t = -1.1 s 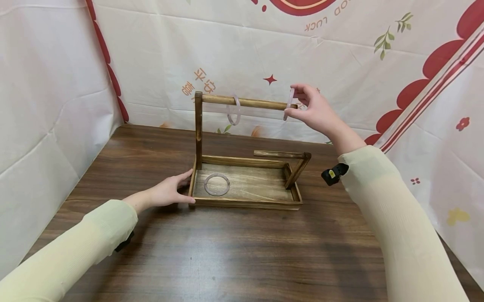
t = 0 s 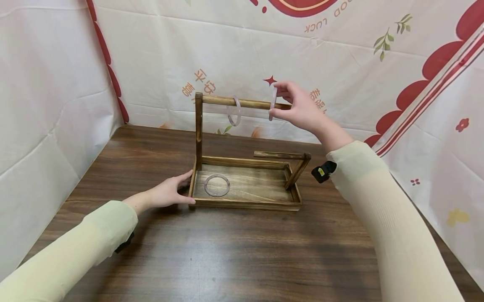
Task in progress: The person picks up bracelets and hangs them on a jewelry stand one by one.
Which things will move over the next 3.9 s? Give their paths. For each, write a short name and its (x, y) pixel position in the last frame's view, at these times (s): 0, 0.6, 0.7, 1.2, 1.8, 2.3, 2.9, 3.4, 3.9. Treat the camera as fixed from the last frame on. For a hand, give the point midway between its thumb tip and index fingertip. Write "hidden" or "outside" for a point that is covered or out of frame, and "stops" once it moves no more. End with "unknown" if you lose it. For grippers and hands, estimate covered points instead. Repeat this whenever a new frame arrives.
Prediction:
pale lilac bangle bracelet: (273, 103) (265, 104) (263, 104) (258, 107) (253, 111) (252, 113) (248, 112) (252, 112) (252, 112)
right hand: (279, 99) (271, 99) (269, 99) (263, 102) (259, 109) (258, 112) (257, 105) (260, 103) (256, 114)

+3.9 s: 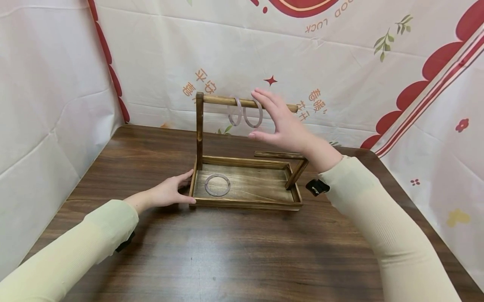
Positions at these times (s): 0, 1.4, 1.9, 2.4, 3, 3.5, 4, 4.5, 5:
right hand: (257, 114) (233, 161) (226, 172) (225, 176) (224, 179) (221, 180) (219, 183) stops

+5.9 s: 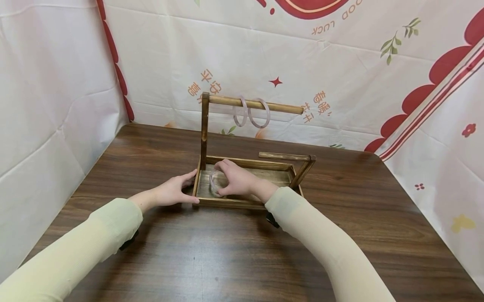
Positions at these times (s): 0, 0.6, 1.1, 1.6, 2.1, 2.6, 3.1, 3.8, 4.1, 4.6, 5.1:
pale lilac bangle bracelet: (219, 183) (223, 177) (225, 176) (228, 176) (233, 172) (238, 167) (244, 161) (259, 156) (266, 153) (280, 145) (290, 140)
right hand: (223, 179) (227, 175) (230, 175) (232, 174) (237, 172) (242, 167) (248, 161) (265, 154) (272, 149) (287, 140) (296, 135)

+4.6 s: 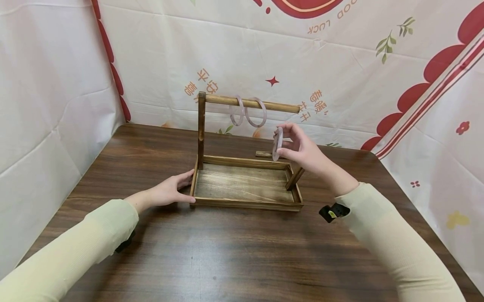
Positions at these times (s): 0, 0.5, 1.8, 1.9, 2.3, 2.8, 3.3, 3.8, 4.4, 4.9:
pale lilac bangle bracelet: (277, 143) (287, 139) (301, 127) (302, 126) (303, 123) (303, 119) (300, 112) (298, 109) (293, 106) (287, 106)
right hand: (284, 139) (292, 134) (308, 123) (309, 121) (310, 117) (309, 111) (307, 106) (305, 103) (299, 100) (294, 100)

